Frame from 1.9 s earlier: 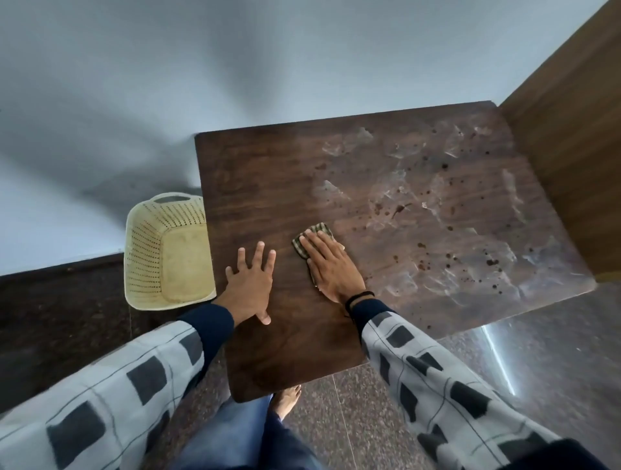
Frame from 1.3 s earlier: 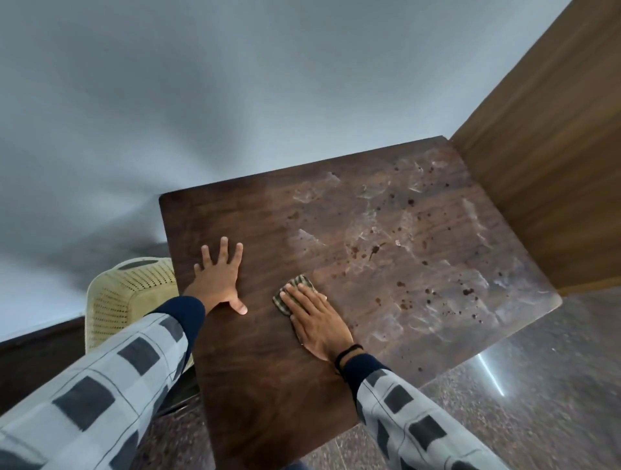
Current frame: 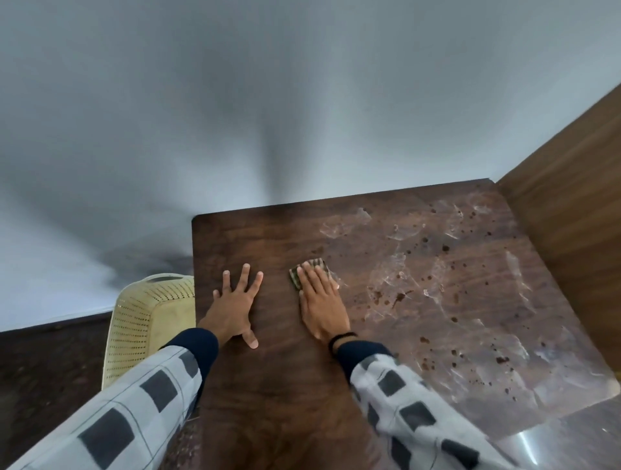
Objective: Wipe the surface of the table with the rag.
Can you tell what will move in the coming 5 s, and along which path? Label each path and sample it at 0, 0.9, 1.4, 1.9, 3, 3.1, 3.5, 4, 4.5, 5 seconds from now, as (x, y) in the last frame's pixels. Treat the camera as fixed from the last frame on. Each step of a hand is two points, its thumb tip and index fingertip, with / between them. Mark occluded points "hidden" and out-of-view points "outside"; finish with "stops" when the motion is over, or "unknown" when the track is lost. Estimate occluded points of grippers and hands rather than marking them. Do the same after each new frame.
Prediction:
checkered rag: (310, 274) (293, 264) (304, 218) (286, 221) (314, 233) (311, 246) (306, 269) (311, 217) (310, 208) (347, 203)
left hand: (255, 350)/(258, 273) (256, 307)/(257, 241) stops
right hand: (303, 291)/(302, 267) (294, 283)/(284, 261) (299, 229)/(297, 211) (291, 233)/(281, 215) (314, 247)/(308, 228) (307, 262)/(304, 242) (308, 287)/(300, 265) (302, 229)/(302, 212) (297, 221)/(302, 203) (335, 214)/(339, 204)

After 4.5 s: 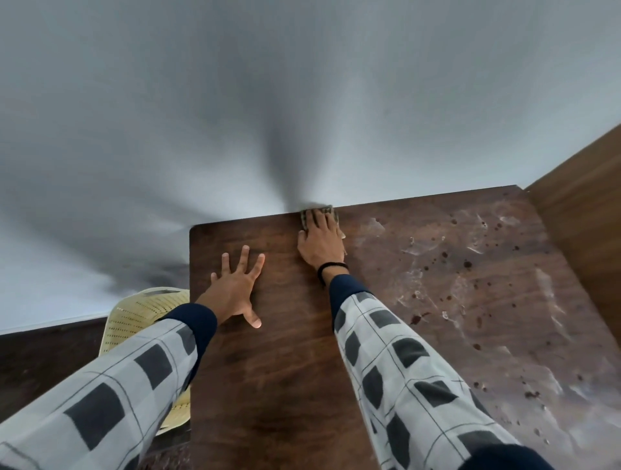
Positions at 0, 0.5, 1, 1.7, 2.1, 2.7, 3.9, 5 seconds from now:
checkered rag: (319, 218) (360, 213) (359, 215) (384, 211) (423, 207) (447, 203) (489, 200) (481, 210)
left hand: (258, 330)/(260, 255) (258, 330)/(261, 255) (258, 330)/(261, 255) (263, 331)/(257, 253) (262, 331)/(256, 253) (357, 297)/(340, 235) (354, 296)/(338, 233) (437, 294)/(433, 234)
right hand: (304, 233)/(310, 213) (346, 225)/(350, 213) (357, 226)/(356, 216) (381, 221)/(375, 211) (418, 219)/(410, 209) (445, 211)/(438, 198) (483, 212)/(481, 200) (478, 218)/(476, 201)

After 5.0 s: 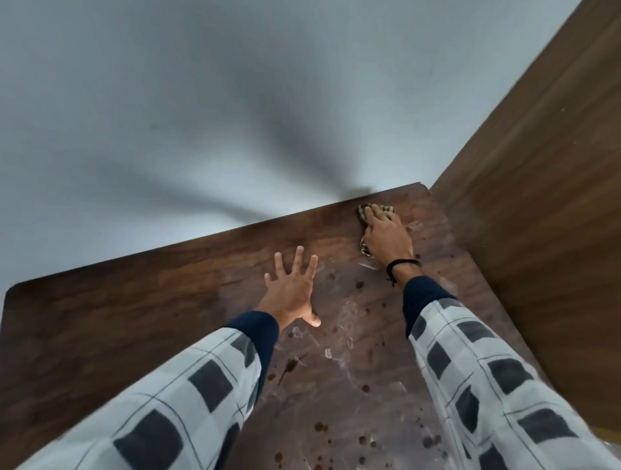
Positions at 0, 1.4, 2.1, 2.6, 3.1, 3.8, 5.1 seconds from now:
checkered rag: (375, 217) (402, 198) (265, 248) (191, 308) (235, 266) (225, 308) (221, 369)
left hand: (318, 328)/(315, 255) (317, 326)/(312, 253) (137, 366)/(117, 290) (127, 379)/(115, 297) (127, 376)/(116, 295) (126, 378)/(117, 296) (123, 382)/(111, 297)
right hand: (372, 227)/(370, 207) (402, 210)/(396, 198) (260, 259)/(255, 240) (180, 337)/(181, 308) (223, 278)/(232, 251) (207, 327)/(219, 295) (206, 393)/(215, 353)

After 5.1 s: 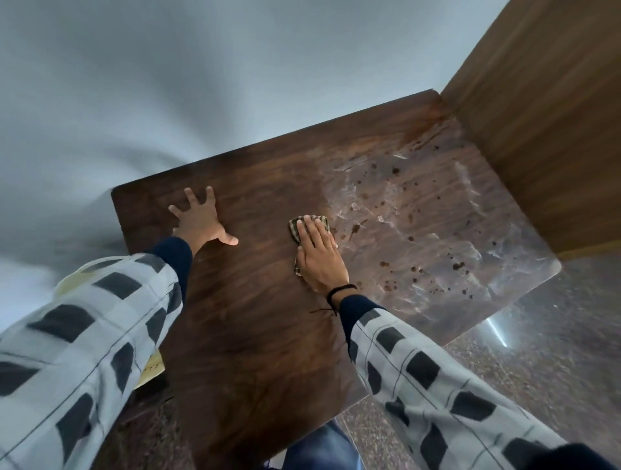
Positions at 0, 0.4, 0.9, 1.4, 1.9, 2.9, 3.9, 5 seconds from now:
checkered rag: (309, 232) (307, 235) (296, 269) (307, 268) (328, 269) (321, 318) (348, 354) (352, 328)
left hand: (236, 247)/(207, 188) (266, 297)/(257, 229) (265, 296)/(256, 228) (265, 295)/(255, 229) (266, 294)/(256, 227) (273, 304)/(267, 238) (287, 362)/(294, 282) (286, 363)/(294, 282)
right hand: (301, 248)/(301, 222) (300, 252)/(301, 227) (300, 286)/(290, 260) (299, 286)/(301, 259) (325, 285)/(324, 259) (318, 344)/(315, 313) (355, 373)/(341, 345) (351, 353)/(344, 323)

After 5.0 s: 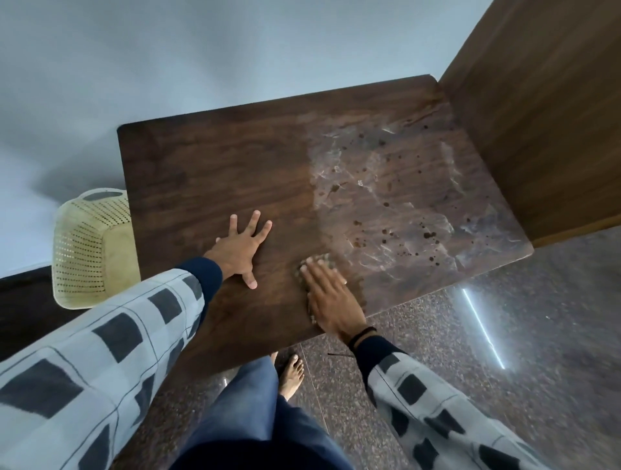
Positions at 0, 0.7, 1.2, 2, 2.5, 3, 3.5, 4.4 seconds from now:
checkered rag: (315, 270) (318, 238) (317, 207) (290, 191) (305, 167) (294, 171) (295, 146) (314, 140)
left hand: (249, 292)/(268, 225) (253, 286)/(267, 221) (253, 218)/(250, 158) (252, 219)/(249, 160) (252, 218)/(248, 160) (255, 198)/(260, 142) stops
right hand: (311, 292)/(308, 265) (314, 255)/(311, 231) (313, 220)/(311, 199) (293, 208)/(285, 186) (298, 178)/(299, 159) (297, 185)/(290, 164) (292, 157)/(290, 141) (308, 149)/(310, 131)

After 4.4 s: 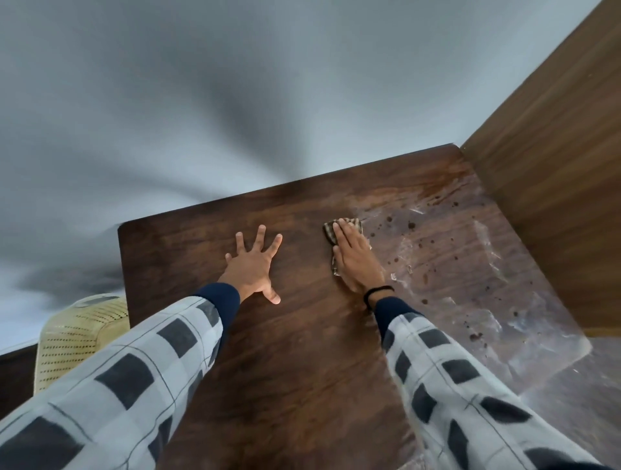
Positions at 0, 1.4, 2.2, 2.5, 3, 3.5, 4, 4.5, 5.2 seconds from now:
checkered rag: (343, 234) (365, 308) (370, 331) (372, 333) (387, 330) (384, 355) (411, 352) (388, 398) (403, 370)
left hand: (276, 306)/(278, 236) (276, 306)/(279, 237) (333, 323)/(330, 252) (332, 322)/(329, 252) (332, 321)/(329, 250) (330, 318)/(330, 247) (334, 321)/(334, 248) (333, 322)/(332, 249) (346, 313)/(337, 242)
right hand: (337, 244)/(338, 222) (364, 328)/(361, 300) (368, 355)/(363, 326) (368, 356)/(366, 326) (386, 351)/(382, 321) (379, 381)/(377, 348) (408, 374)/(407, 342) (390, 431)/(380, 395) (403, 396)/(395, 365)

